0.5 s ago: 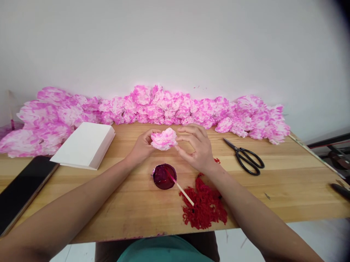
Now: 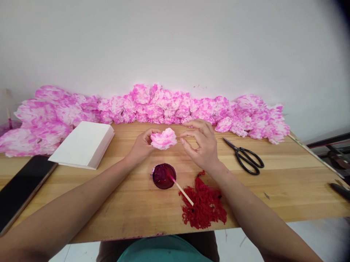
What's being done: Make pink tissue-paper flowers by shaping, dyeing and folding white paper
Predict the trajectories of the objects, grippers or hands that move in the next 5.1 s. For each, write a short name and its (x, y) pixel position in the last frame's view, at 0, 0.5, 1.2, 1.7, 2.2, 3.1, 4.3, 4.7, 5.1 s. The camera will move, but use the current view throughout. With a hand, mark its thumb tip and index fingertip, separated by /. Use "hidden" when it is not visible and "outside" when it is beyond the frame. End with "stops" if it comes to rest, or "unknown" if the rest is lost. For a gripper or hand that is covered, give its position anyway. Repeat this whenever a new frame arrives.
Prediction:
pink and white tissue-paper flower: (164, 139) (165, 145) (169, 144) (168, 143) (167, 143) (167, 141) (161, 134) (163, 136) (164, 138)
left hand: (168, 145)/(162, 136) (168, 148)/(166, 140) (167, 147)/(166, 141) (166, 147)/(166, 141) (166, 146)/(166, 141) (168, 146)/(165, 139) (163, 139)/(162, 133) (166, 142)/(165, 133) (168, 145)/(167, 132)
right hand: (183, 138)/(181, 137) (176, 143)/(173, 141) (177, 145)/(175, 144) (175, 144)/(172, 144) (174, 144)/(171, 142) (177, 145)/(174, 144) (180, 140)/(177, 140) (175, 142)/(174, 140) (179, 140)/(178, 138)

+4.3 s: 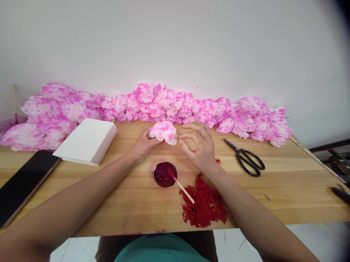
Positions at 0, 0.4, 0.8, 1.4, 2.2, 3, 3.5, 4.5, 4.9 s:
pink and white tissue-paper flower: (164, 132) (165, 134) (167, 136) (168, 137) (168, 139) (164, 135) (164, 135) (163, 134) (161, 127)
left hand: (166, 138)/(164, 132) (168, 140)/(167, 132) (170, 144)/(169, 131) (170, 144)/(170, 131) (170, 146)/(171, 136) (166, 140)/(165, 132) (169, 141)/(168, 133) (168, 140)/(167, 134) (161, 135)/(161, 133)
right hand: (182, 139)/(179, 139) (177, 141)/(176, 139) (182, 139)/(181, 137) (180, 139)/(180, 137) (180, 140)/(178, 139) (186, 138)/(181, 134) (179, 142)/(175, 134) (188, 132)/(183, 130) (190, 190)/(176, 182)

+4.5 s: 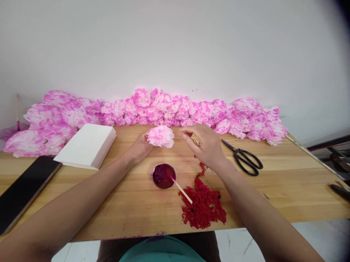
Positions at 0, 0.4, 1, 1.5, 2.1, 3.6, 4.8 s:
dye-stained wooden brush: (180, 188) (180, 188) (174, 165) (175, 166) (177, 167) (191, 143) (189, 136)
left hand: (166, 141)/(165, 136) (159, 137)/(159, 135) (159, 139)/(160, 130) (159, 138)/(160, 134) (158, 134)/(158, 132) (161, 140)/(161, 136) (166, 139)/(167, 142)
right hand: (184, 134)/(179, 132) (188, 190)/(174, 182) (176, 164)/(174, 168) (181, 170)/(181, 174) (183, 176)/(184, 179) (209, 131)/(202, 140) (209, 129)/(200, 134)

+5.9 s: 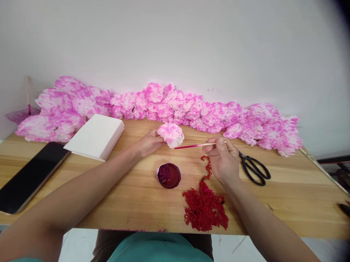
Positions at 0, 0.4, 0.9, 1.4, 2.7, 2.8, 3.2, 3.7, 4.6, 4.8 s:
dye-stained wooden brush: (198, 146) (203, 142) (201, 140) (204, 137) (184, 173) (182, 176) (174, 193) (171, 192) stops
left hand: (169, 139)/(171, 135) (169, 140)/(171, 135) (171, 140)/(173, 138) (173, 141)/(176, 138) (171, 140)/(170, 137) (171, 140)/(170, 137) (169, 139)/(170, 135) (169, 141)/(171, 139) (174, 133)/(173, 131) (174, 141)/(169, 136)
right hand: (218, 139)/(210, 142) (225, 135)/(215, 140) (223, 132)/(214, 137) (230, 131)/(221, 135) (191, 182)/(186, 180) (184, 188)/(181, 184) (178, 188)/(173, 183) (192, 146)/(187, 144) (186, 142)/(185, 138) (182, 141)/(182, 137)

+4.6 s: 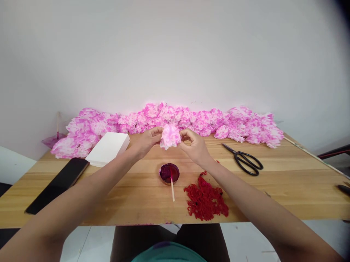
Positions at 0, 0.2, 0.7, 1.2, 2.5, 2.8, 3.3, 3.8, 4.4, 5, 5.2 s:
pink and white tissue-paper flower: (170, 136) (170, 137) (164, 137) (166, 144) (140, 99) (135, 107) (143, 108) (146, 112) (152, 110) stops
left hand: (168, 136)/(168, 136) (168, 141)/(165, 139) (166, 142)/(163, 139) (170, 151)/(165, 147) (137, 118)/(140, 120) (136, 121)/(136, 126) (137, 122)/(136, 127) (137, 120)/(138, 125) (137, 114)/(137, 113) (145, 114)/(146, 111) (139, 117)/(139, 106)
right hand: (178, 141)/(177, 139) (175, 142)/(175, 138) (175, 142)/(172, 138) (172, 146)/(168, 144) (144, 102)/(142, 100) (143, 106)/(138, 106) (149, 107)/(144, 108) (153, 110)/(149, 113) (154, 104)/(148, 104) (186, 119)/(181, 118) (201, 123)/(197, 121)

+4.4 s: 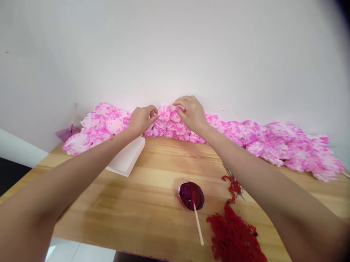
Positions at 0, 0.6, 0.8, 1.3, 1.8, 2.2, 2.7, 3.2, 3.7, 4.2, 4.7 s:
left hand: (157, 116)/(157, 115) (166, 117)/(167, 114) (160, 121)/(161, 107) (133, 146)/(133, 138) (131, 158)/(133, 147) (130, 159)/(133, 149) (160, 165)/(163, 158) (166, 162)/(167, 161) stops
right hand: (180, 108)/(171, 107) (220, 133)/(213, 129) (239, 140)/(233, 136) (237, 154)/(232, 159) (235, 158)/(244, 170) (228, 161)/(237, 173) (225, 162)/(232, 174) (227, 160)/(228, 169) (231, 155)/(226, 147) (231, 141)/(226, 137) (227, 138)/(225, 139)

